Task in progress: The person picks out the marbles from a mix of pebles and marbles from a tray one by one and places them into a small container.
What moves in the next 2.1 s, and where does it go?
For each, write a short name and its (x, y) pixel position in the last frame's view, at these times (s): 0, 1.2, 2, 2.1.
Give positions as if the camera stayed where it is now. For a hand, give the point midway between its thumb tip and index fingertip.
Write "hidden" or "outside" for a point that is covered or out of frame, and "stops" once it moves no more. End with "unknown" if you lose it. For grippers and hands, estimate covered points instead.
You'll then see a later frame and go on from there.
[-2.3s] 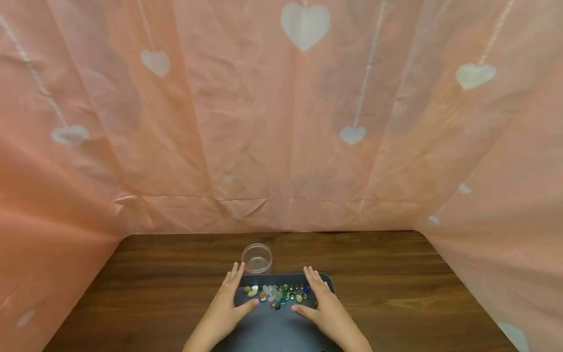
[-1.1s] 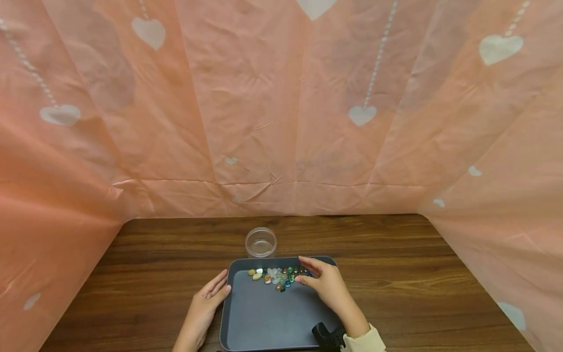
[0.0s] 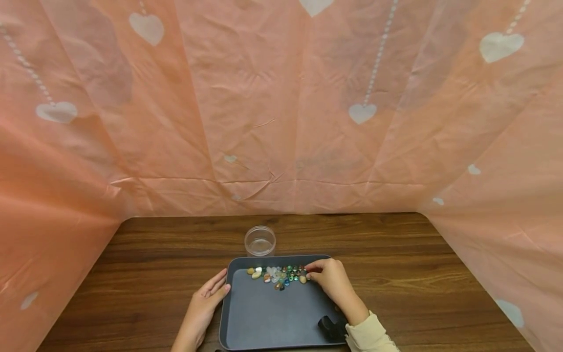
yellow-green glass marble: (307, 274) (306, 275) (298, 246) (293, 243)
right hand: (311, 274) (311, 275) (306, 245) (301, 242)

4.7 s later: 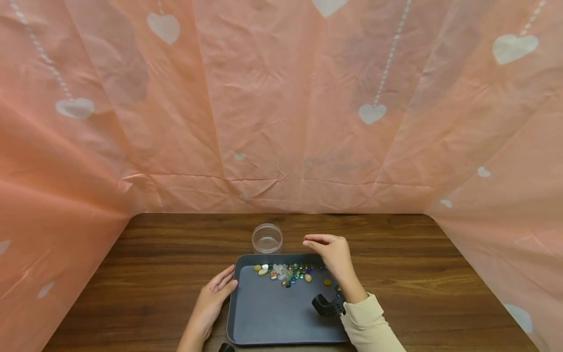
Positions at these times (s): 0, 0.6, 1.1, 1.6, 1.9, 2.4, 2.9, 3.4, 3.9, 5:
light blue glass marble: (294, 279) (294, 279) (294, 279) (292, 278) (290, 276) (283, 245) (273, 237) (272, 235) hidden hidden
right hand: (310, 239) (302, 261) (297, 273) (295, 280) (294, 275) (290, 244) (281, 236) (277, 234) (273, 235) (297, 267)

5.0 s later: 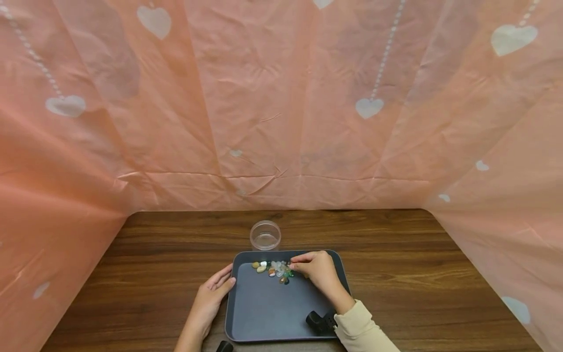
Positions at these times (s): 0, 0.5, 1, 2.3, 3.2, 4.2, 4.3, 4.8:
green glass marble: (289, 273) (289, 271) (288, 269) (266, 232) hidden hidden hidden hidden
right hand: (295, 264) (294, 272) (292, 268) (271, 230) (290, 239) (317, 258) (318, 260) (316, 266)

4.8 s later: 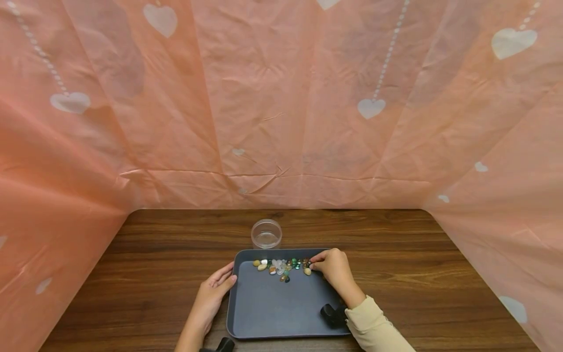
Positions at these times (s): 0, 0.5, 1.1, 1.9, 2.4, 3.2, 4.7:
dark blue glass marble: (311, 264) (307, 260) (286, 238) (267, 229) hidden hidden hidden
right hand: (316, 265) (312, 258) (295, 236) (271, 229) (269, 231) (303, 236) (308, 263)

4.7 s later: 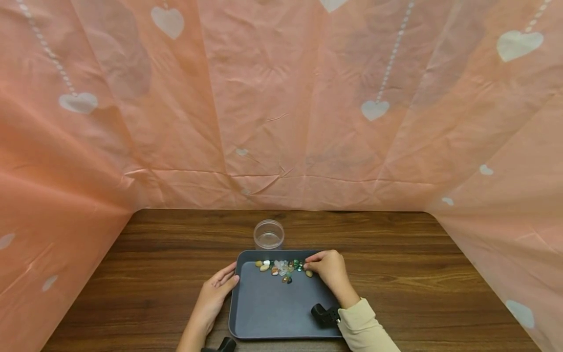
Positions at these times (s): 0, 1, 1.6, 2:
amber glass marble: (306, 263) (299, 258) (291, 236) (280, 228)
right hand: (310, 264) (306, 254) (299, 234) (287, 225)

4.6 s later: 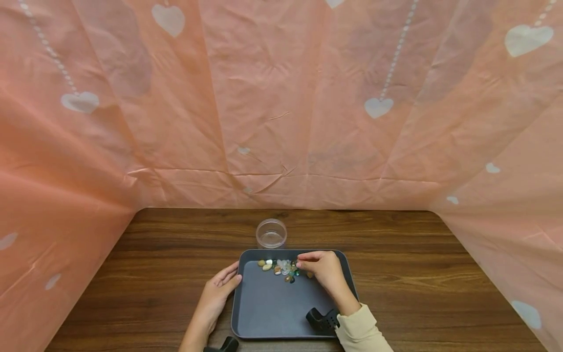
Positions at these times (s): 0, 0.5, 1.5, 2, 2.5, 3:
teal glass marble: (297, 274) (297, 274) (293, 261) (292, 242) (280, 230) (271, 230)
right hand: (302, 262) (302, 269) (299, 259) (300, 241) (289, 229) (276, 228)

